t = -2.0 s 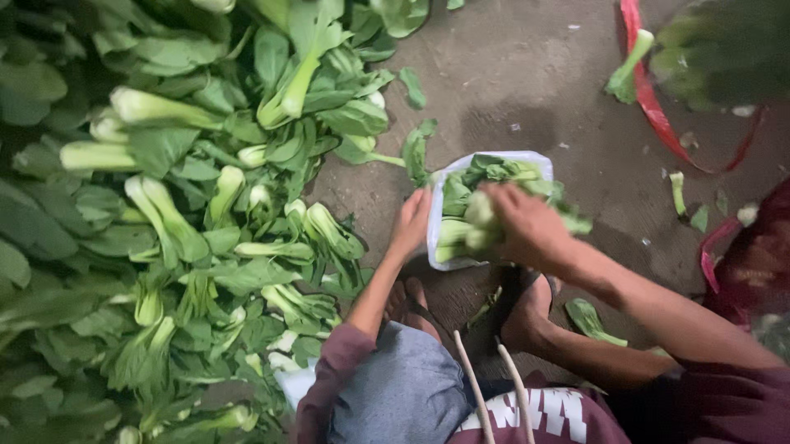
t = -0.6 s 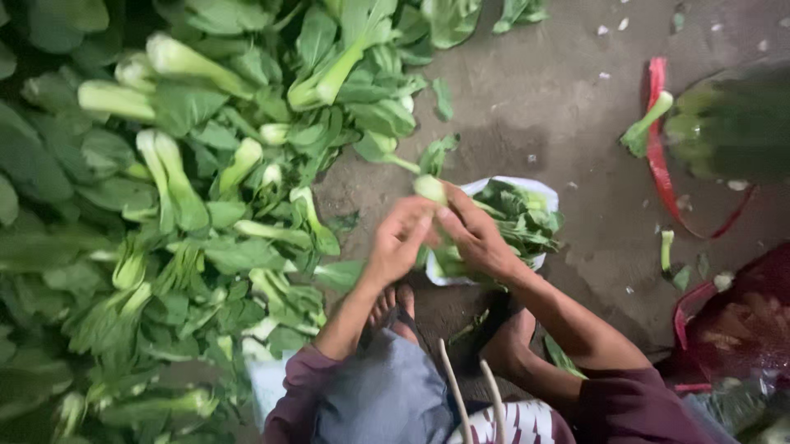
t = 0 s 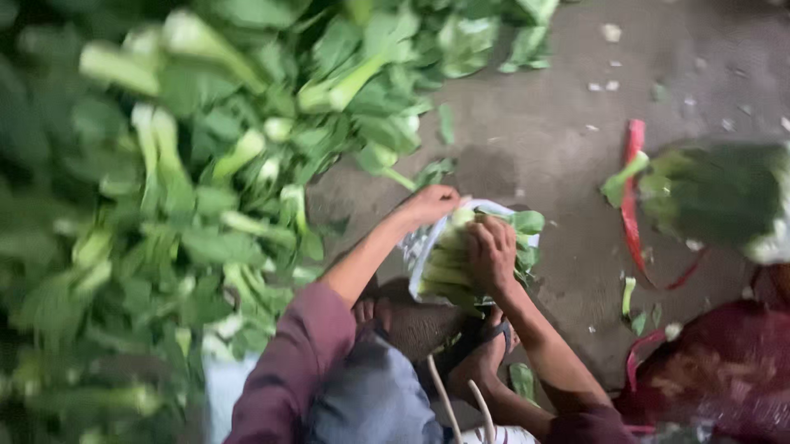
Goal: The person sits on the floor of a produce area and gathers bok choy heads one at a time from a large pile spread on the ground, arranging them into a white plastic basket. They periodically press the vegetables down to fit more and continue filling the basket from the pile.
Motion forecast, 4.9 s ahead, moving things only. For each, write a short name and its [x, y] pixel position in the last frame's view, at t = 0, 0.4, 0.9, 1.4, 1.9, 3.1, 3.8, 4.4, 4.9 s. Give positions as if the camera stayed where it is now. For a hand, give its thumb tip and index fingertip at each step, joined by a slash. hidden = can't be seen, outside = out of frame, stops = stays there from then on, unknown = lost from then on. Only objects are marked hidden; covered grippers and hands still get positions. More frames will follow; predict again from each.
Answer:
single bok choy head: [475, 222] [501, 222] stops
bunch of bok choy: hidden hidden hidden [259, 266] [258, 311] [338, 232] [375, 231] [345, 231] [360, 230]
left hand: [469, 201]/[464, 209] [487, 200]/[480, 198] [461, 231]/[443, 213] [281, 265]/[257, 272] [274, 290]/[264, 289] [320, 245]/[320, 195] [263, 192]/[223, 158] [351, 242]/[308, 197] [333, 231]/[329, 199]
right hand: [470, 233]/[474, 218] [477, 232]/[474, 223] [469, 259]/[483, 213] [358, 210]/[359, 194] [382, 176]/[394, 155] [337, 238]/[329, 217] [389, 225]/[360, 199] [360, 235]/[350, 197] [355, 241]/[351, 206]

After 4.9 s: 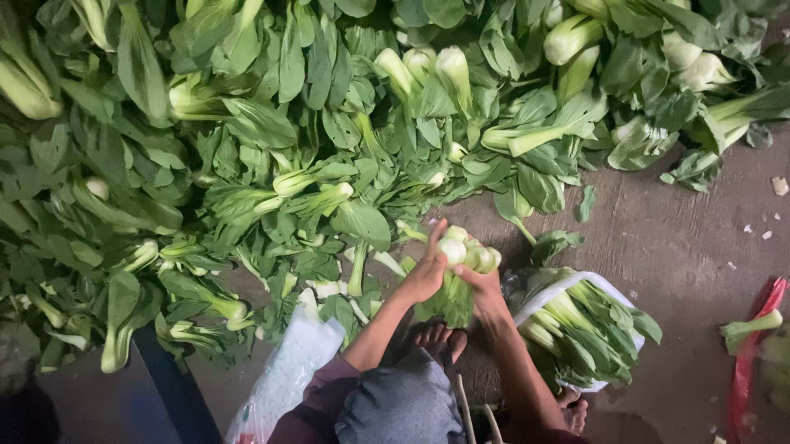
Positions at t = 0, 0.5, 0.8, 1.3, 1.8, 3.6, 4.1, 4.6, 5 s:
bunch of bok choy: [463, 261] [456, 262] [475, 252] [457, 240] [478, 250] [527, 235] [458, 253] [506, 245] [591, 275]
left hand: [441, 251]/[443, 224] [420, 230]/[417, 222] [394, 192]/[392, 187] [447, 189]/[453, 181] [455, 191]/[455, 173] [355, 296]/[309, 270] [462, 263]/[456, 201] [527, 254]/[540, 176] [538, 308]/[571, 202]
right hand: [456, 269]/[459, 237] [479, 264]/[469, 245] [469, 254]/[471, 222] [475, 223]/[469, 192] [509, 258]/[506, 235] [523, 225]/[513, 185] [442, 276]/[450, 224] [486, 242]/[471, 213] [531, 297]/[599, 216]

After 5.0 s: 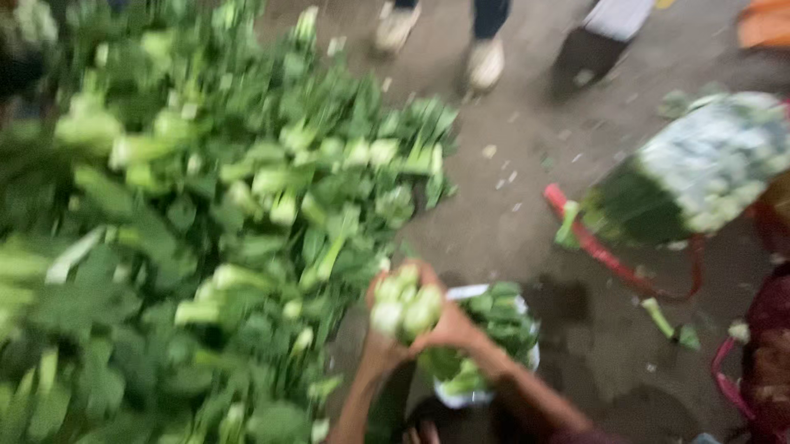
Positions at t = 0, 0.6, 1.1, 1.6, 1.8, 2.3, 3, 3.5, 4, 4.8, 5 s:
white plastic bag with rolled rim: [484, 343] [484, 343] [437, 343] [454, 358] [457, 360] [467, 366] [482, 351] [498, 352] stops
bunch of bok choy: [407, 308] [488, 261] [501, 338] [496, 358] [501, 362] [509, 371] [518, 376] [506, 369] stops
bunch of bok choy: hidden hidden hidden hidden hidden hidden [327, 259] [327, 259] [330, 300] [322, 356] [322, 347]
loose bok choy leaf with white stalk: hidden hidden hidden hidden hidden hidden hidden hidden [415, 217] [506, 239] [506, 239]
left hand: [422, 356]/[386, 270] [466, 312]/[437, 217] [485, 374]/[485, 321] [484, 391]/[487, 343] [485, 389]/[492, 342] [492, 403]/[503, 355] [526, 399]/[536, 357] [347, 304]/[347, 291] [338, 329]/[323, 311] [338, 359]/[318, 342] [335, 349]/[320, 334]
right hand: [410, 353]/[404, 263] [523, 312]/[506, 240] [504, 352]/[505, 352] [522, 396]/[523, 385] [525, 399]/[517, 389] [537, 409]/[525, 400] [530, 324]/[539, 322] [454, 257]/[443, 247] [431, 231]/[425, 222] [367, 265]/[354, 248] [370, 224]/[368, 209]

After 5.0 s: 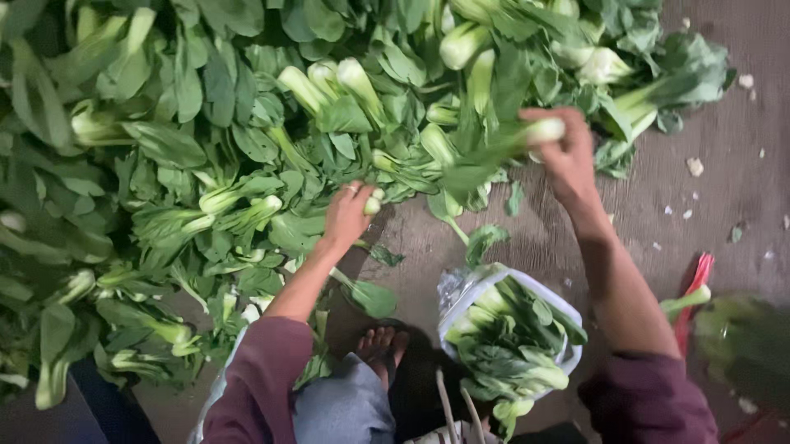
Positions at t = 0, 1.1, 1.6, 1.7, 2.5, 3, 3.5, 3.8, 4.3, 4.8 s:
white plastic bag with rolled rim: [510, 333] [510, 333] [510, 333] [510, 333] [510, 333] [510, 333] [510, 333] [510, 333] [510, 333] [467, 314]
bunch of bok choy: [373, 203] [405, 209] [378, 226] [376, 223] [362, 192] [540, 228] [736, 347] [603, 359] [551, 304] [507, 334]
left hand: [376, 210]/[375, 187] [417, 236]/[390, 187] [381, 234]/[372, 203] [380, 232]/[369, 199] [386, 215]/[354, 157] [535, 260]/[534, 178] [709, 317]/[701, 261] [558, 386]/[605, 300] [517, 329]/[555, 273] [484, 349]/[515, 299]
right hand: [518, 139]/[527, 120] [399, 207]/[410, 160] [388, 179]/[394, 147] [389, 176]/[396, 145] [466, 108]/[480, 73] [559, 245]/[588, 202] [753, 417]/[742, 321] [612, 397]/[591, 332] [540, 337]/[547, 315] [524, 318]/[512, 318]

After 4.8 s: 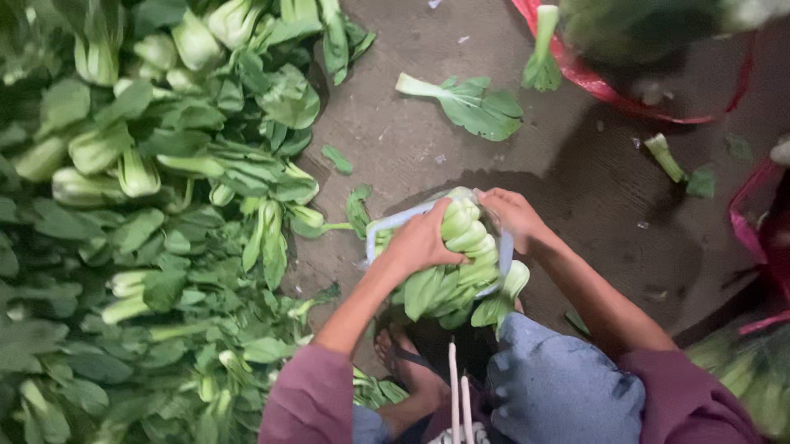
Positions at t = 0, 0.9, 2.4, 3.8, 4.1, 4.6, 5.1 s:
white plastic bag with rolled rim: [438, 247] [403, 239] [434, 228] [416, 240] [430, 235] [458, 239] [316, 348]
bunch of bok choy: [457, 241] [453, 225] [422, 242] stops
small bok choy head: [506, 291] [506, 291] [481, 249] [456, 292] stops
left hand: [464, 264]/[448, 200] [476, 239]/[453, 163] [491, 259]/[500, 233] [396, 224]/[386, 217] [441, 282]/[436, 267] [364, 248]/[362, 234] [370, 244]/[347, 227]
right hand: [480, 196]/[476, 204] [470, 166]/[469, 159] [526, 246]/[539, 246] [430, 220]/[416, 184] [516, 238]/[530, 222] [571, 213]/[579, 199] [321, 174]/[302, 169]

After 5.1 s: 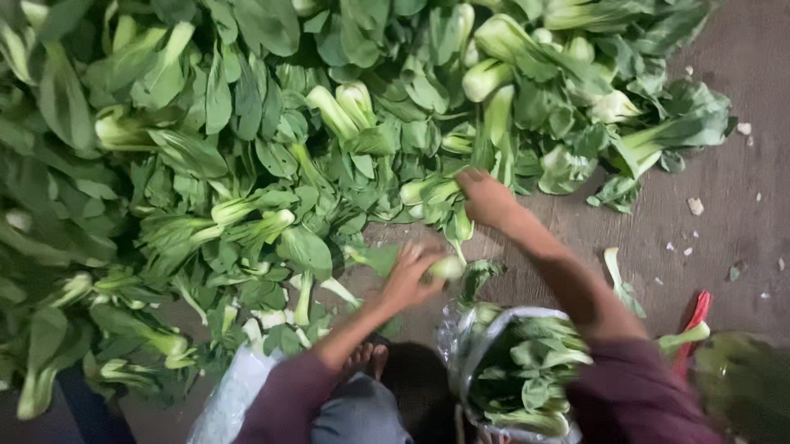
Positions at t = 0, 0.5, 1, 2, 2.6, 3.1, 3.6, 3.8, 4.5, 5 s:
bunch of bok choy: [426, 264] [419, 312] [396, 303] [379, 274] [394, 253] [385, 250] [356, 244] [346, 248] [352, 247] [384, 257]
left hand: [439, 280]/[443, 251] [422, 321]/[429, 281] [387, 298]/[412, 279] [398, 282]/[382, 247] [414, 284]/[390, 245] [407, 279]/[381, 233] [361, 256]/[338, 210] [353, 263]/[333, 216] [371, 268]/[342, 215] [391, 273]/[380, 240]
right hand: [470, 203]/[461, 182] [460, 294]/[445, 284] [490, 238]/[468, 230] [445, 225]/[443, 193] [398, 251]/[405, 216] [392, 250]/[396, 209] [347, 125]/[361, 90] [371, 128]/[390, 93] [377, 237]/[400, 186] [403, 248]/[416, 223]

